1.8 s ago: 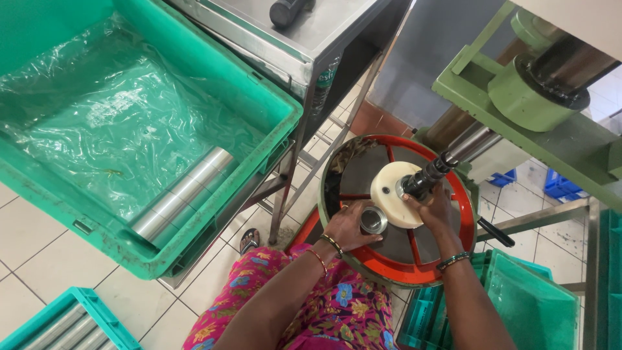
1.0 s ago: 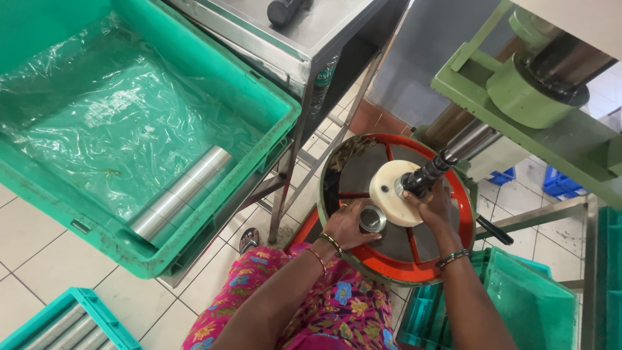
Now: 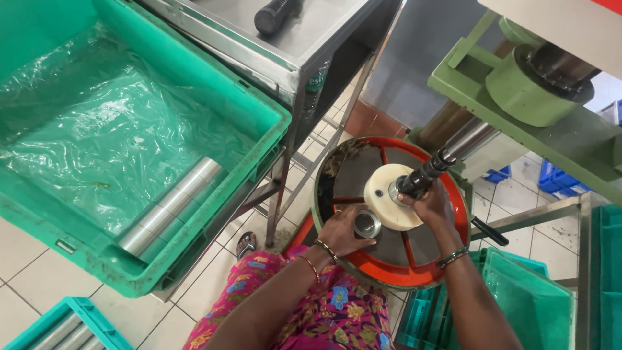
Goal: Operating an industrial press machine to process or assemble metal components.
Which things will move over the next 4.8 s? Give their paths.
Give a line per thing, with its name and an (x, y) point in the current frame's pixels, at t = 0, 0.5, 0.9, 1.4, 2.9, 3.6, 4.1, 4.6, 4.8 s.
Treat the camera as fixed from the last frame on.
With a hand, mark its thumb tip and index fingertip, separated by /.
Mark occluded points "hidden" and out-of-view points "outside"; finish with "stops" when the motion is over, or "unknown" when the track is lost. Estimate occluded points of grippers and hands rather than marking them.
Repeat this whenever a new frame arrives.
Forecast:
shiny metal ring: (399, 192) (400, 191) (399, 191) (399, 191) (452, 227) outside outside outside (617, 256)
shiny metal ring: (366, 225) (368, 225) (368, 225) (368, 225) (396, 197) (389, 194) (378, 196) (381, 194) (380, 191)
left hand: (374, 244)/(365, 205) (374, 244)/(366, 206) (374, 244)/(365, 205) (374, 244)/(365, 206) (401, 215)/(394, 176) (404, 218)/(396, 178) (387, 211)/(385, 174) (389, 212)/(386, 170) (391, 209)/(384, 170)
right hand: (398, 200)/(418, 178) (398, 200)/(418, 180) (398, 199)/(417, 180) (398, 199)/(418, 179) (442, 233)/(470, 219) outside outside outside/(608, 254) outside/(617, 240)

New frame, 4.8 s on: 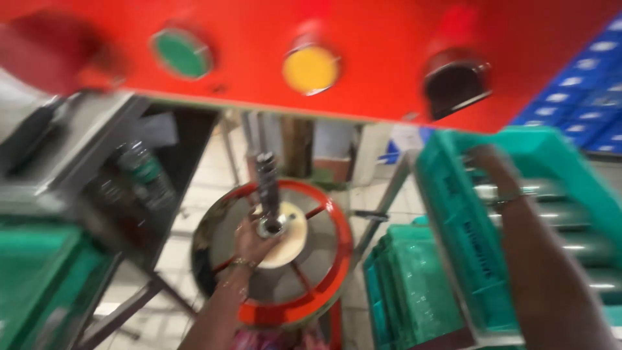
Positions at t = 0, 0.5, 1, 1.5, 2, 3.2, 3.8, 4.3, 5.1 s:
shiny metal ring: (271, 227) (266, 227) (283, 223) stops
shiny metal ring: outside outside (31, 323) outside (197, 323) (255, 275) stops
left hand: (283, 238)/(260, 209) (262, 260)/(246, 227) (40, 315)/(36, 298) outside (203, 316)/(212, 308) (273, 284)/(247, 255) (279, 287)/(250, 256) stops

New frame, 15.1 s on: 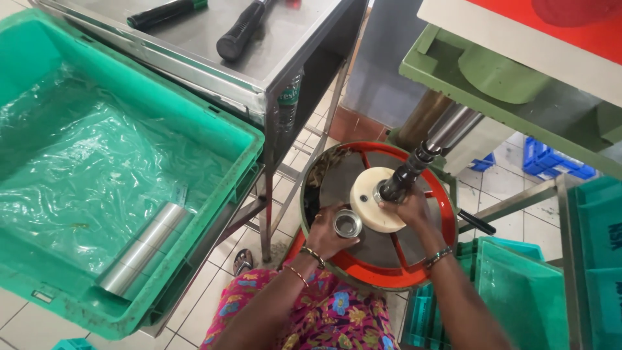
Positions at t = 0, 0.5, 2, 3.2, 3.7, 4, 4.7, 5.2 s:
shiny metal ring: (385, 193) (389, 199) outside hidden hidden hidden hidden hidden
shiny metal ring: (347, 225) (361, 202) (369, 196) (381, 196) (393, 203) stops
shiny metal ring: (172, 215) (172, 215) (172, 215) (172, 215) (172, 215) (173, 207) (263, 243) (345, 229)
left hand: (356, 241)/(340, 202) (369, 221)/(355, 181) (365, 208)/(367, 173) (377, 213)/(367, 167) (270, 223)/(283, 192) (173, 229)/(188, 195) (233, 215)/(258, 232) (346, 216)/(337, 218)
right hand: (379, 207)/(395, 183) (382, 209)/(402, 182) outside (597, 254)/(614, 240) (424, 251)/(429, 240) (414, 252)/(420, 240) (404, 262)/(417, 251) (407, 232)/(433, 208)

